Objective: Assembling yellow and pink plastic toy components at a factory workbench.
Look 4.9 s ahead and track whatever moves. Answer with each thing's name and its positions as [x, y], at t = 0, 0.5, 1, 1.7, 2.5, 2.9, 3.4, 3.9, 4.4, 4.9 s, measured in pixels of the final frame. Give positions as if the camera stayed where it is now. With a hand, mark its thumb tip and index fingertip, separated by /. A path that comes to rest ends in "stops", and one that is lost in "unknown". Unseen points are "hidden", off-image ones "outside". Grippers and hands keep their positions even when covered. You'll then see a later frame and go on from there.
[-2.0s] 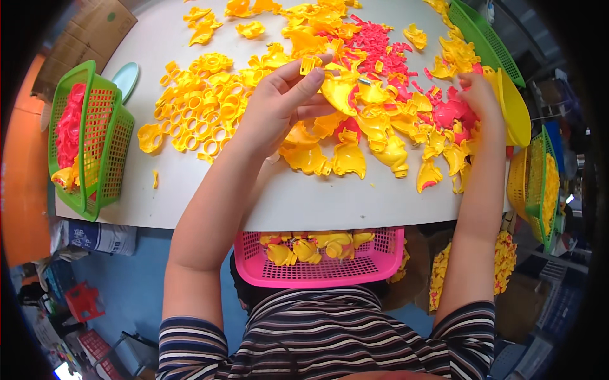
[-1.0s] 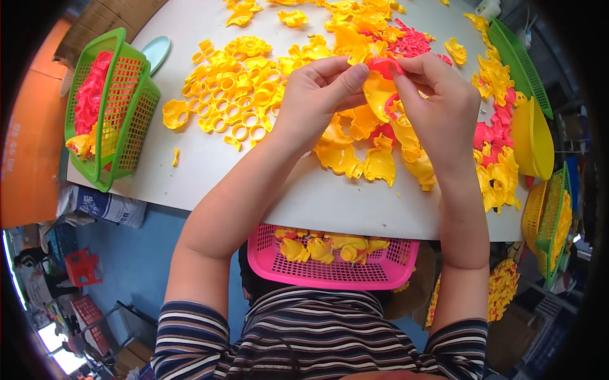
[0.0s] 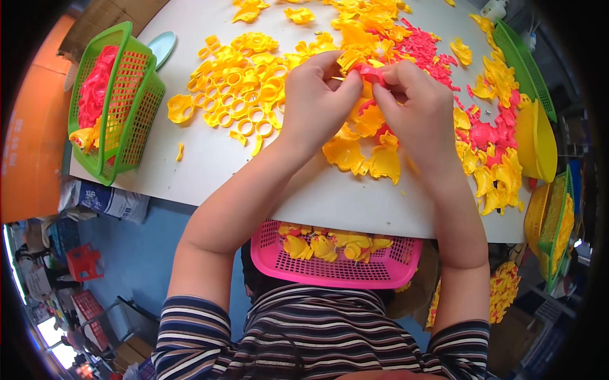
yellow toy shell half with metal pin: [362, 85] [361, 81] [370, 97] [376, 99] [378, 97] [373, 74] [370, 77] [365, 56] [362, 88] [369, 75]
pink curved plastic piece: [371, 74] [372, 78] [380, 78] [400, 80] [399, 80] [383, 90] [383, 85] [381, 70] [362, 70] [353, 61]
left hand: [361, 71]/[358, 70] [359, 73]/[352, 77] [366, 76]/[365, 76] [374, 74]/[375, 71] [377, 71]/[376, 65] [373, 83]/[361, 69] [366, 75]/[353, 70] [359, 65]/[354, 60] [359, 66]/[370, 70] [356, 55]/[358, 50]
right hand: [382, 82]/[390, 78] [390, 92]/[385, 84] [395, 95]/[393, 82] [400, 80]/[414, 88] [399, 82]/[412, 89] [383, 88]/[396, 94] [398, 95]/[388, 78] [396, 87]/[389, 68] [453, 68]/[449, 62] [461, 55]/[473, 67]

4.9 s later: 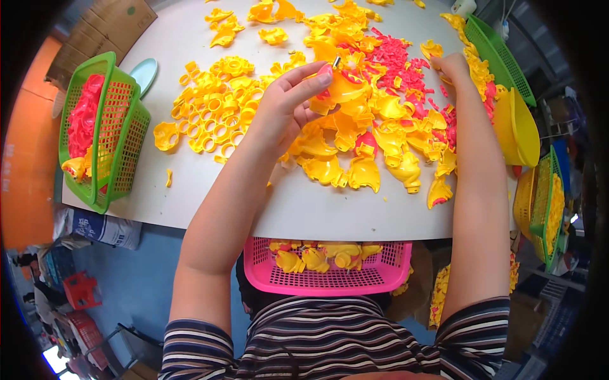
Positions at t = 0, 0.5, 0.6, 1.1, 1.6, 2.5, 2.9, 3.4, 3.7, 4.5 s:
yellow toy shell half with metal pin: [341, 89] [339, 83] [342, 83] [338, 86] [341, 82] [357, 97] [338, 74] [351, 97] [353, 96] [249, 58]
pink curved plastic piece: [324, 78] [322, 71] [324, 71] [321, 73] [345, 90] [368, 108] [334, 88] hidden hidden [268, 51]
yellow toy shell half: hidden hidden hidden hidden [372, 77] [370, 76] [344, 62] [349, 88] [349, 88] [244, 56]
left hand: [327, 73]/[329, 66] [328, 71]/[329, 63] [328, 71]/[329, 63] [328, 72]/[329, 64] [362, 105]/[341, 66] [366, 123]/[355, 82] [319, 68]/[314, 48] [353, 108]/[346, 74] [356, 101]/[350, 77] [239, 46]/[243, 46]
right hand: [434, 56]/[446, 66] [434, 82]/[441, 80] [435, 79]/[445, 78] [425, 78]/[441, 83] [389, 75]/[373, 67] [378, 87]/[370, 72] [371, 87]/[359, 73] [369, 113]/[372, 75] [370, 109]/[372, 80] [396, 82]/[399, 78]

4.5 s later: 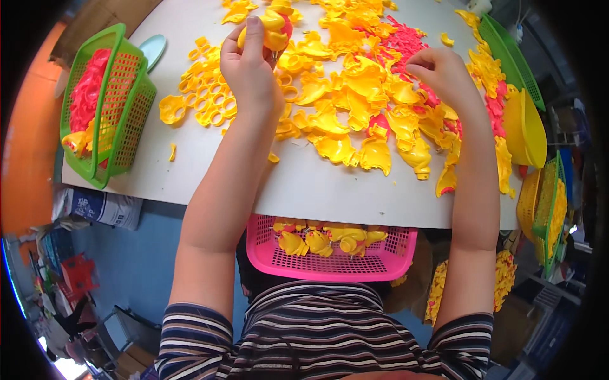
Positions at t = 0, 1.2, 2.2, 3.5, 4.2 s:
yellow toy shell half with metal pin: [266, 32] [332, 47] [356, 64] [339, 62] [351, 82]
pink curved plastic piece: [286, 27] hidden hidden hidden [352, 91]
yellow toy shell half: [261, 30] [329, 42] [353, 60] [334, 57] [356, 69]
yellow plastic ring: hidden [363, 35] [382, 63] [370, 65] [385, 77]
left hand: [258, 19]/[261, 21] [336, 38]/[323, 28] [360, 68]/[350, 46] [351, 50]/[355, 64] [328, 71]/[368, 91]
right hand: [412, 69]/[414, 66] [369, 30]/[369, 27] [385, 66]/[382, 50] [423, 41]/[392, 46] [430, 38]/[404, 46]

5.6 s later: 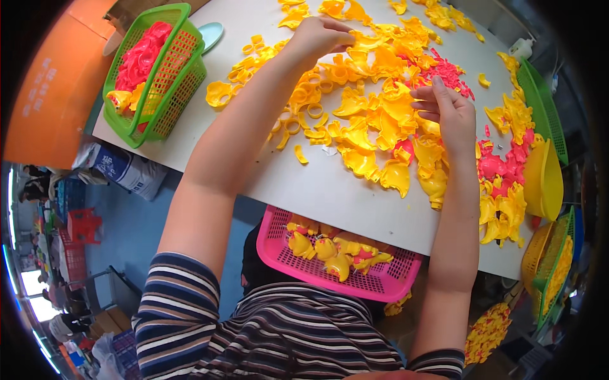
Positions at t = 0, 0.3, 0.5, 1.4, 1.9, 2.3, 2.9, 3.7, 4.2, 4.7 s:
yellow toy shell half: [362, 43] [388, 80] [397, 103] [397, 108] [387, 95] [391, 96] [395, 113] [391, 114] [390, 112] [388, 109]
small metal pin: hidden hidden hidden [438, 114] [414, 111] [411, 115] hidden hidden [414, 113] [406, 121]
left hand: [351, 39]/[350, 33] [376, 85]/[381, 65] [388, 112]/[391, 91] [381, 112]/[383, 97] [379, 110]/[373, 71] [384, 107]/[383, 72] [402, 122]/[401, 105] [397, 123]/[393, 113] [376, 82]/[394, 91] [385, 89]/[390, 94]
right hand: [437, 77]/[419, 89] [410, 89]/[399, 94] [405, 113]/[411, 124] [445, 119]/[445, 111] [414, 120]/[418, 114] [413, 125]/[414, 118] [418, 126]/[420, 115] [419, 128]/[415, 122] [434, 113]/[429, 96] [417, 118]/[419, 102]

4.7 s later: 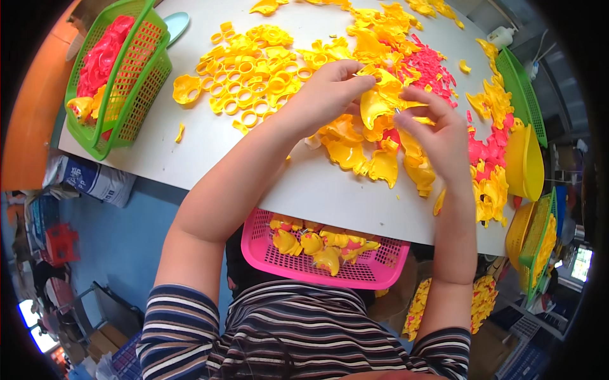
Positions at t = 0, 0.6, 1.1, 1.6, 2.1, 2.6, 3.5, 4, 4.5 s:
yellow toy shell half: [379, 99] [373, 100] [376, 93] [365, 82] [361, 79] [360, 77] [370, 89] [367, 88] [377, 91]
small metal pin: [398, 112] [390, 117] [394, 99] [384, 75] [376, 68] [374, 65] [378, 69] [378, 70] [394, 83]
small pink plastic insert: hidden hidden hidden hidden hidden hidden [379, 84] [379, 86] [390, 98]
left hand: [377, 79]/[379, 84] [372, 76]/[375, 79] [369, 72]/[368, 74] [365, 88]/[351, 76] [362, 85]/[344, 79] [361, 82]/[345, 77] [366, 90]/[345, 95] [365, 90]/[348, 91] [382, 96]/[369, 78]
right hand: [408, 109]/[409, 92] [418, 61]/[418, 54] [414, 58]/[425, 64] [427, 79]/[430, 79] [439, 82]/[442, 83] [412, 96]/[414, 88] [383, 95]/[386, 88] [387, 109]/[384, 91] [489, 146]/[497, 152]

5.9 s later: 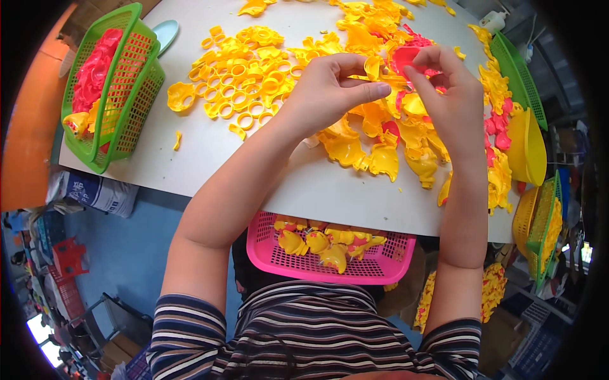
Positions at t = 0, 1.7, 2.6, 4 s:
yellow toy shell half: [385, 87] [371, 98] [371, 84] [382, 61]
small metal pin: hidden hidden [378, 62] [362, 36]
small pink plastic insert: [401, 99] [385, 104] [382, 83] [383, 48]
pink curved plastic piece: [407, 60] [369, 73] [354, 73] [361, 64]
left hand: [385, 92]/[368, 73] [360, 79]/[363, 70] [357, 56]/[361, 64] [351, 50]/[364, 49]
right hand: [410, 70]/[411, 58] [393, 80]/[376, 64] [462, 65]/[463, 61] [465, 70]/[448, 62]

